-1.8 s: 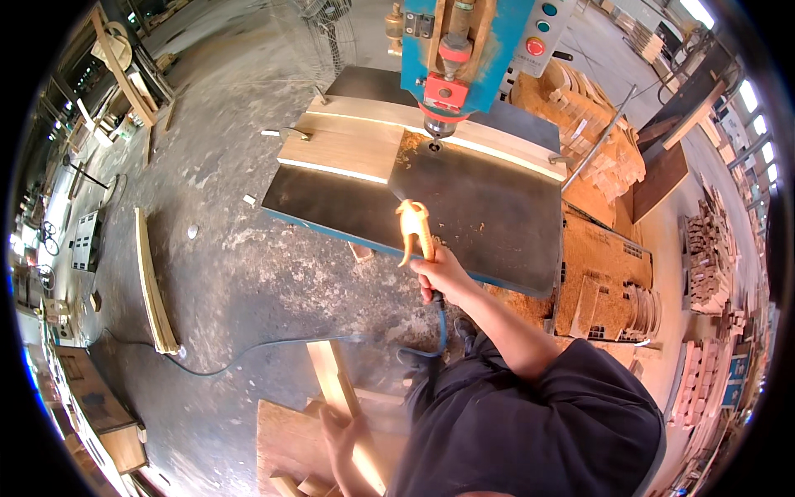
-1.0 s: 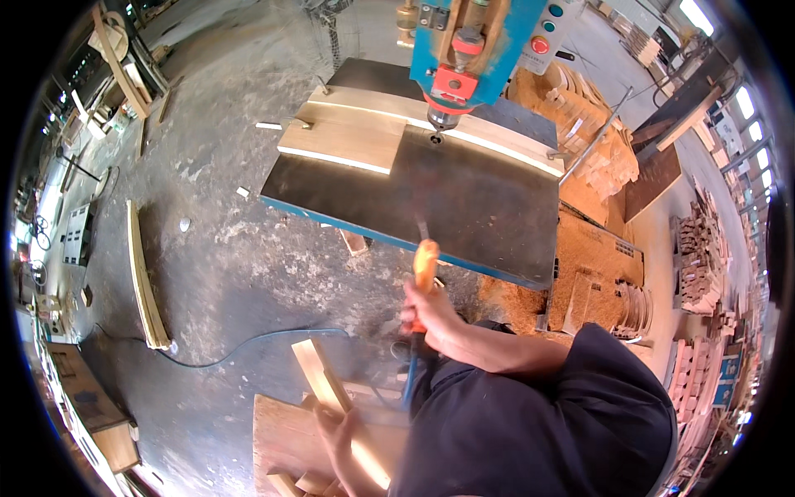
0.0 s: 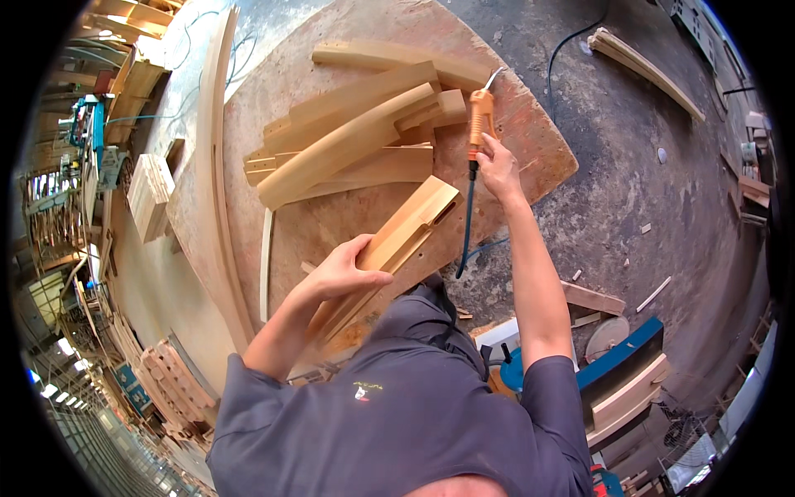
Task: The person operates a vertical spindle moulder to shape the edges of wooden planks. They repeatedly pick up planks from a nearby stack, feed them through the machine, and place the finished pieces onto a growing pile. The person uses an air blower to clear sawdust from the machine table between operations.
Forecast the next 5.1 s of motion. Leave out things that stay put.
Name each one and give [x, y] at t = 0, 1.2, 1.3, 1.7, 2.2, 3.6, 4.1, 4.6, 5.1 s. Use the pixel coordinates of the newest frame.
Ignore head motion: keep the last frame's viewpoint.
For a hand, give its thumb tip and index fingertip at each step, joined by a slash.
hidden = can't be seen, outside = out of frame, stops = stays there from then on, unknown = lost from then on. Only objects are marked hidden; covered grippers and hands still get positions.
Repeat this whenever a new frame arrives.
curved wooden plank with notched end: [379, 258] [518, 420] [509, 430] [512, 432] [532, 436] [545, 439] stops
left hand: [391, 278]/[383, 243] [580, 366]/[574, 360] [573, 380]/[570, 372] [564, 395]/[575, 397] [564, 404]/[574, 414] [579, 410]/[588, 419] stops
right hand: [482, 152]/[487, 134] [462, 456]/[476, 460] [453, 454]/[469, 463] [456, 445]/[473, 458] [491, 441]/[501, 453] [510, 444]/[518, 457] stops

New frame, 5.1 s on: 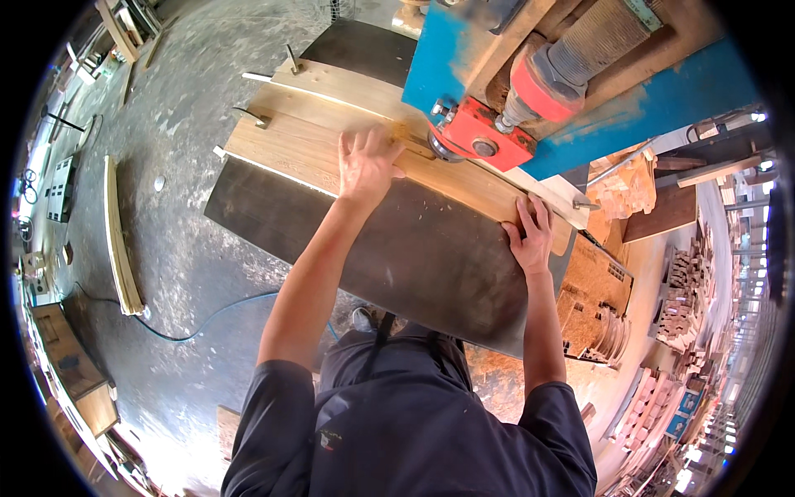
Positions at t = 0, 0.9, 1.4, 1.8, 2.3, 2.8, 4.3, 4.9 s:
orange air blow gun with blue hose: [264, 471] [264, 471] [264, 471] [264, 471] [264, 471] [264, 471] [253, 460] [249, 456]
curved wooden plank with notched end: [472, 183] [481, 182] [496, 187] [490, 252] [501, 298] [452, 408] outside outside
left hand: [399, 171]/[402, 146] [398, 166]/[399, 137] [407, 176]/[410, 142] [393, 229]/[394, 202] [392, 284]/[372, 261] [452, 374]/[438, 360] [257, 440]/[257, 448] [263, 453]/[264, 454]
right hand: [507, 222]/[520, 200] [506, 217]/[518, 196] [513, 222]/[526, 203] [513, 269]/[532, 238] [517, 282]/[527, 264] [469, 361]/[449, 354] [376, 392]/[372, 384] [406, 383]/[392, 377]

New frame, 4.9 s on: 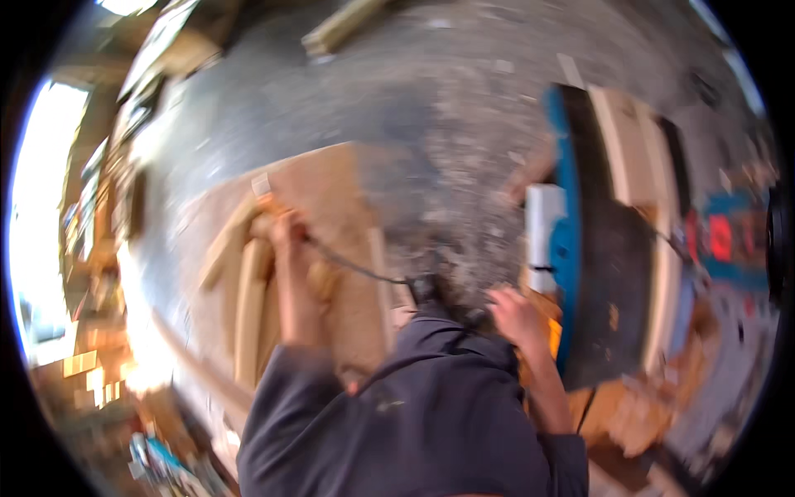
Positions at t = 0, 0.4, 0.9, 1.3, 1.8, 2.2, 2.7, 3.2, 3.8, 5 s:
orange air blow gun with blue hose: [273, 210] [399, 145] [549, 206] [466, 248] [244, 129] [294, 86] [352, 49] [378, 21] hidden [658, 102]
left hand: [279, 224]/[278, 226] [380, 156]/[381, 172] [498, 187]/[479, 200] [414, 233]/[410, 234] [271, 155]/[269, 136] [295, 129]/[297, 126] [352, 87]/[353, 87] [385, 95]/[380, 91] [333, 105]/[317, 96] [552, 30]/[555, 30]
right hand: [487, 306]/[485, 292] [461, 303]/[460, 288] [467, 315]/[473, 309] [484, 252]/[485, 249] [406, 186]/[403, 172] [564, 200]/[562, 214] [715, 326]/[714, 327] [493, 144]/[499, 119] outside [623, 92]/[616, 94]

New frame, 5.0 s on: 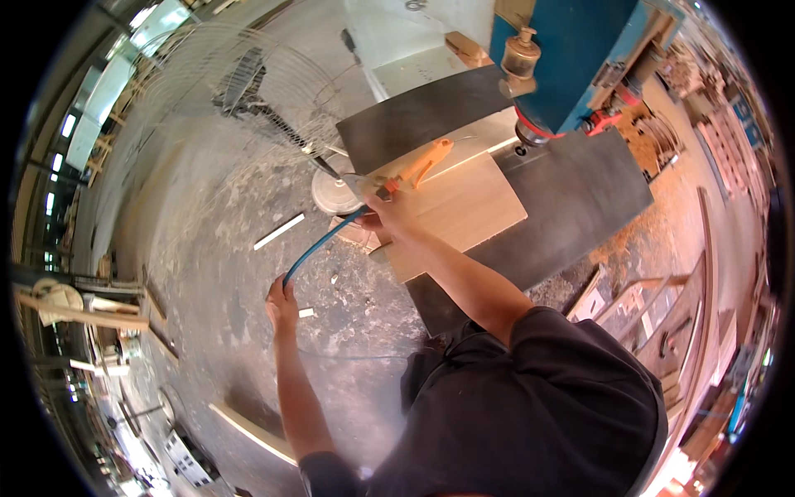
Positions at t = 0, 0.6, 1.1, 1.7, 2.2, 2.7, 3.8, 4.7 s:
orange air blow gun with blue hose: [422, 165] [384, 127] [394, 153] [407, 159] stops
curved wooden plank with notched end: [599, 473] [599, 473] [599, 473] [599, 473] [599, 473] [598, 493] [634, 455] [615, 469]
bundle of curved wooden planks: [640, 415] [640, 415] [640, 415] [640, 415] [640, 415] [640, 415] [640, 416] [598, 445]
left hand: [293, 282]/[289, 276] [348, 278]/[348, 268] [349, 270]/[349, 260] [337, 279]/[337, 268] [499, 387]/[506, 380] [597, 367]/[603, 356] [644, 403]/[635, 391] [595, 432]/[586, 426]
right hand: [367, 191]/[368, 198] [369, 161]/[376, 173] [378, 251]/[383, 239] [481, 399]/[487, 391] [571, 454]/[574, 466] [562, 482]/[565, 478] [631, 434]/[625, 428] [587, 474]/[579, 454]

